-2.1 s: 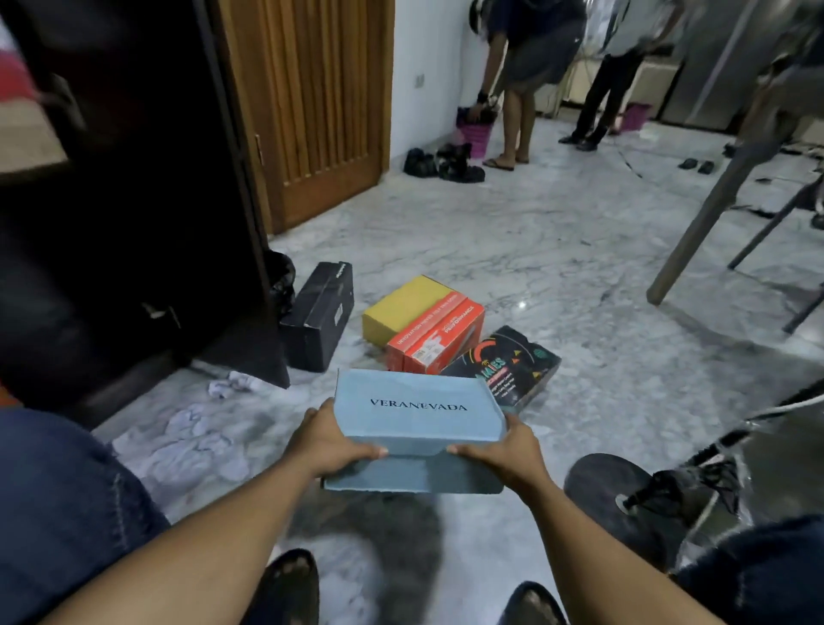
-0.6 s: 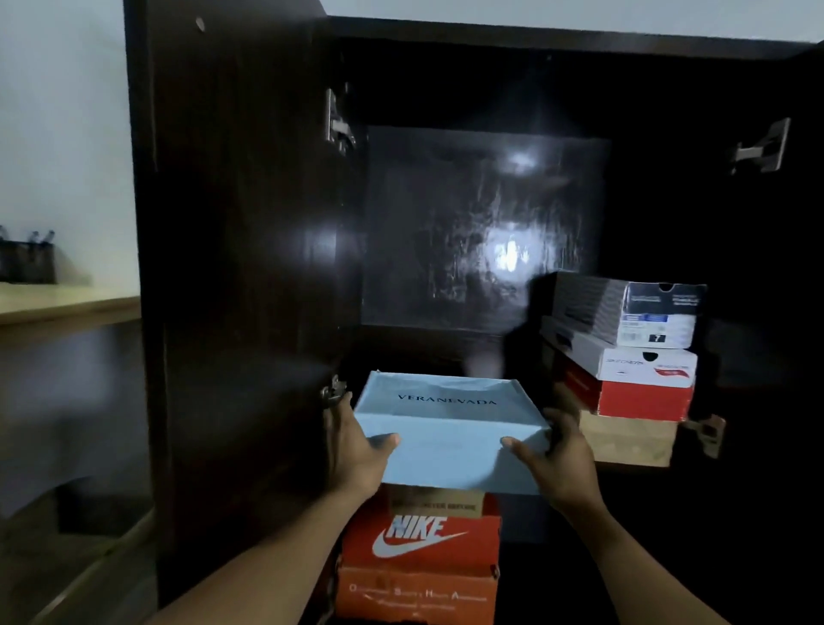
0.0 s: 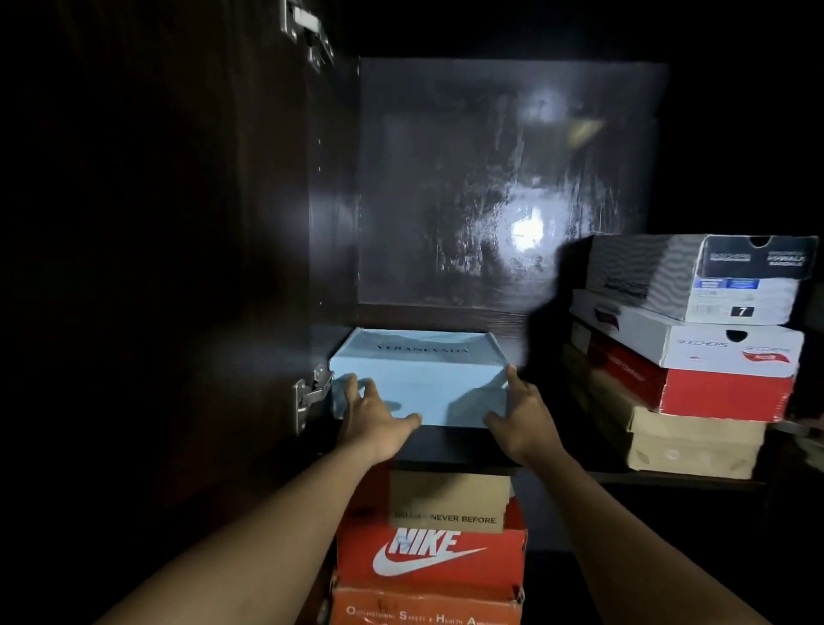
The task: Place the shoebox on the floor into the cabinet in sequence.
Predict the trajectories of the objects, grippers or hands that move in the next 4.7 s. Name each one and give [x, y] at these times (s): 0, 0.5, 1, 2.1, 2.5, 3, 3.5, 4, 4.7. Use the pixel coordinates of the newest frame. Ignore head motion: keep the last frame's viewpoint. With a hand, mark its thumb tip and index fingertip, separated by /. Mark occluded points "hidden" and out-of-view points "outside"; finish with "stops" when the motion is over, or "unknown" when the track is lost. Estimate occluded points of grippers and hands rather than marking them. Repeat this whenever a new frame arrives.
light blue Veranevada shoebox: [420, 379] [439, 402] stops
left hand: [418, 409]/[366, 372] [440, 430]/[394, 380] outside/[731, 555] unknown
right hand: [486, 413]/[512, 365] [512, 430]/[554, 374] outside unknown

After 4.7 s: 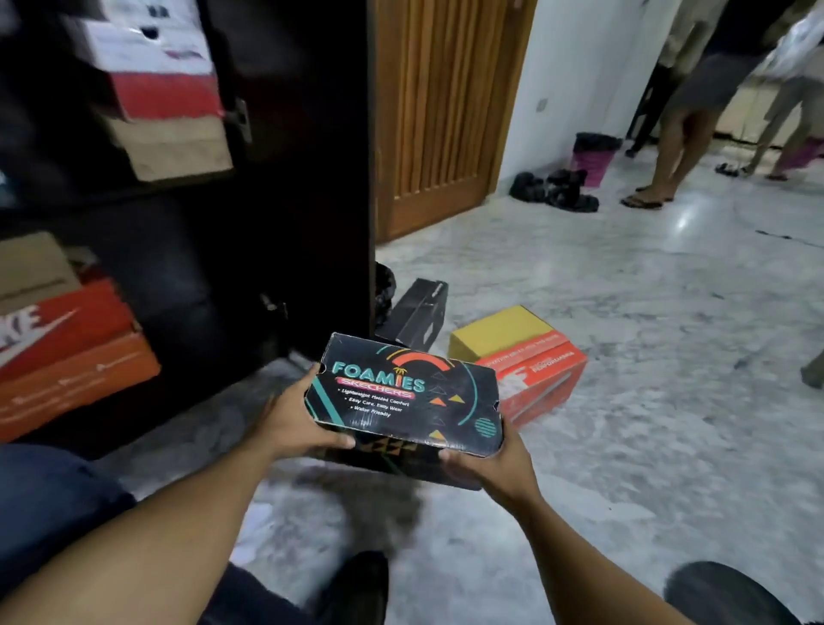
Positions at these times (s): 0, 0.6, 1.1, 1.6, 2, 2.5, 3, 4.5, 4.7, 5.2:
black patterned Foamies shoebox: [406, 406] outside outside outside outside outside stops
red-orange Skechers GoWalk shoebox: [537, 376] [537, 376] [537, 376] [537, 376] [537, 376] [537, 376] [537, 376] [546, 380] [540, 399] [540, 405]
left hand: [357, 451]/[342, 366] outside outside outside outside outside [392, 205]/[349, 148] [516, 399]/[489, 384] [501, 423]/[490, 398] [512, 436]/[491, 399]
right hand: [447, 463]/[472, 417] [114, 222]/[149, 170] outside outside outside [73, 106]/[116, 67] [482, 180]/[522, 139] [551, 371]/[575, 371] [578, 420]/[605, 410] [570, 427]/[611, 422]

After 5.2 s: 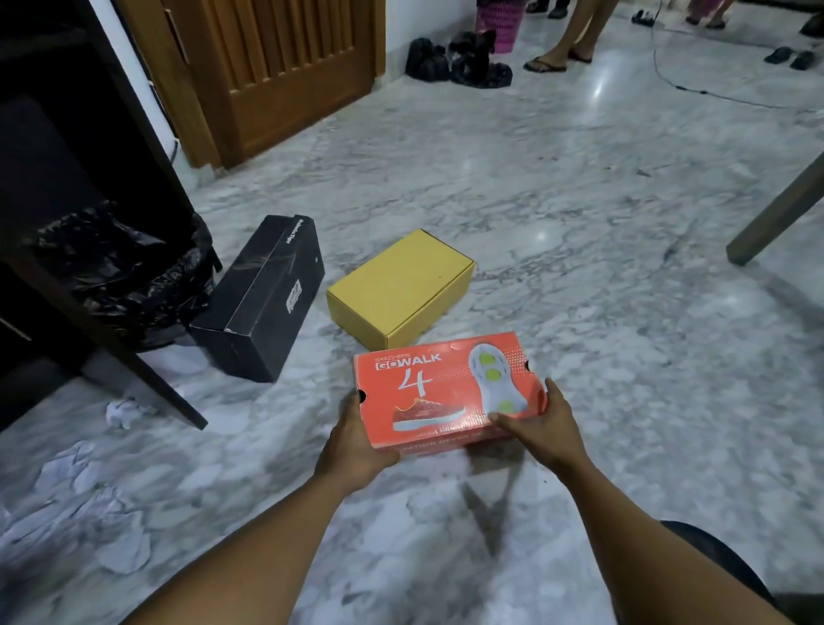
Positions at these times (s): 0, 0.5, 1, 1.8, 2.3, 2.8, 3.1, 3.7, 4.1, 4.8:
red-orange Skechers GoWalk shoebox: [445, 393] [440, 409] [289, 498] hidden hidden hidden hidden hidden hidden hidden
left hand: [408, 454]/[380, 393] [396, 461]/[365, 390] [228, 555]/[205, 448] unknown
right hand: [487, 418]/[542, 381] [487, 459]/[516, 405] [377, 532]/[411, 451] unknown

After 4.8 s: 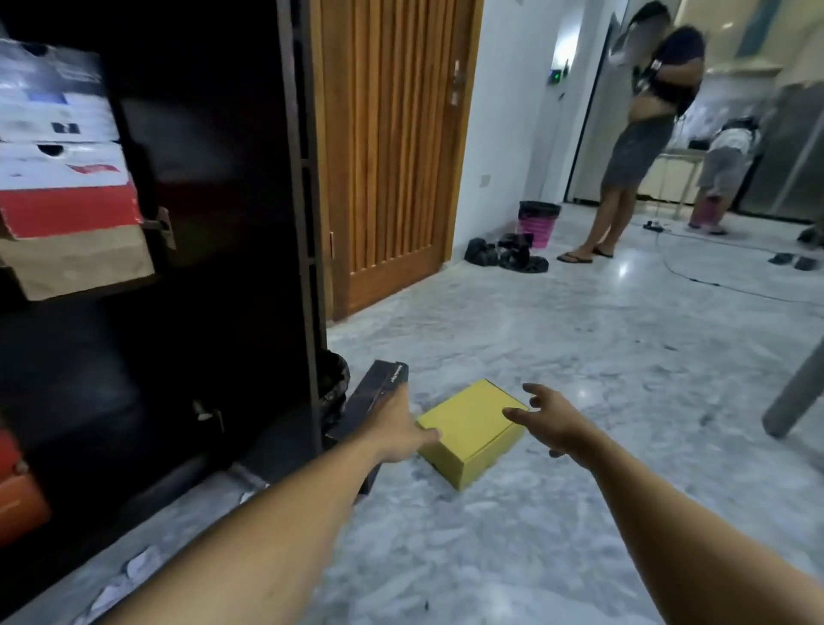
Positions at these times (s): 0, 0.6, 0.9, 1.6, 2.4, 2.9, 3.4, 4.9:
yellow shoebox: [472, 429] [477, 420] [471, 423] [507, 430] [528, 459] [529, 446] [516, 468] outside
left hand: [442, 428]/[403, 374] [462, 433]/[430, 409] [453, 435]/[410, 415] [476, 447]/[453, 401] [504, 427]/[467, 405] [502, 431]/[475, 418] [480, 486]/[454, 431] [228, 139]/outside
right hand: [504, 405]/[527, 379] [492, 453]/[499, 435] [485, 452]/[489, 430] [524, 429]/[538, 417] [569, 434]/[600, 434] [563, 436]/[593, 432] [542, 501]/[579, 478] [459, 152]/[597, 14]

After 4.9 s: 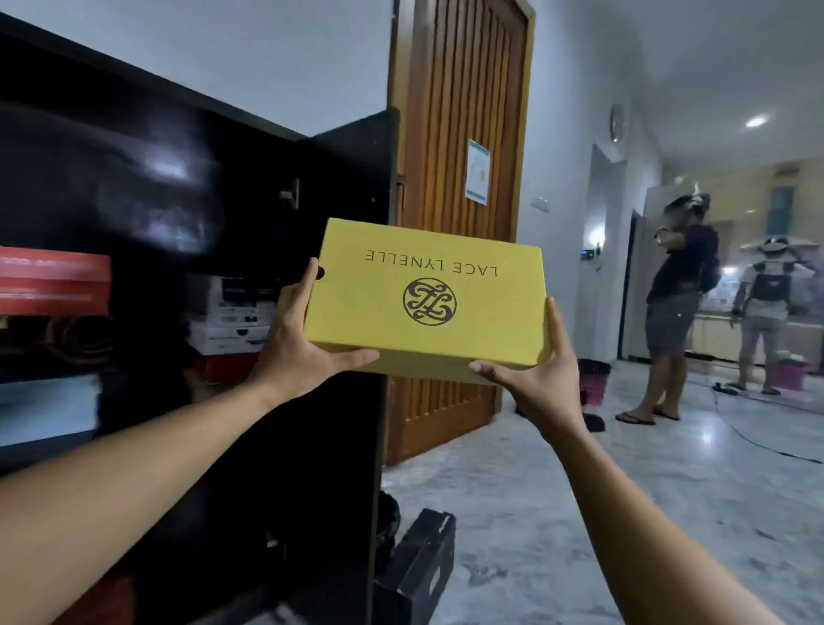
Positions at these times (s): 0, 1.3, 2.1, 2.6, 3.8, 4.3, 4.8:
yellow shoebox: [429, 300] [11, 204] outside stops
dark gray Onitsuka Tiger shoebox: [417, 567] [417, 567] [417, 567] [417, 567] [417, 567] [422, 553] [454, 590]
left hand: [374, 357]/[313, 261] outside outside [104, 301]/[64, 264] [442, 547]/[421, 532] [422, 584]/[400, 555] [425, 605]/[426, 576]
right hand: [472, 366]/[543, 298] [113, 235]/[133, 213] [78, 259]/[110, 238] [179, 286]/[196, 266] [469, 530]/[480, 516] [430, 554]/[430, 529] [468, 589]/[454, 544]

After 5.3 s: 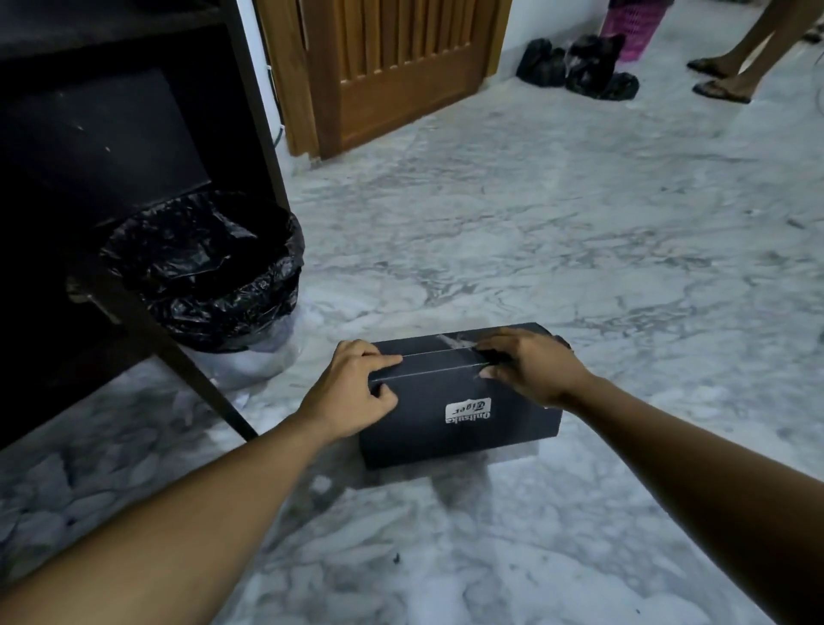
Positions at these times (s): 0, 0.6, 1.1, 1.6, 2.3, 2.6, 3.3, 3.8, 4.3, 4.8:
dark gray Onitsuka Tiger shoebox: [461, 397] [450, 357] [461, 362] hidden hidden hidden hidden hidden hidden hidden
left hand: [385, 385]/[397, 356] [408, 385]/[372, 341] [409, 399]/[378, 341] [348, 114]/outside unknown
right hand: [481, 367]/[474, 340] [492, 388]/[519, 349] [519, 392]/[531, 342] outside unknown

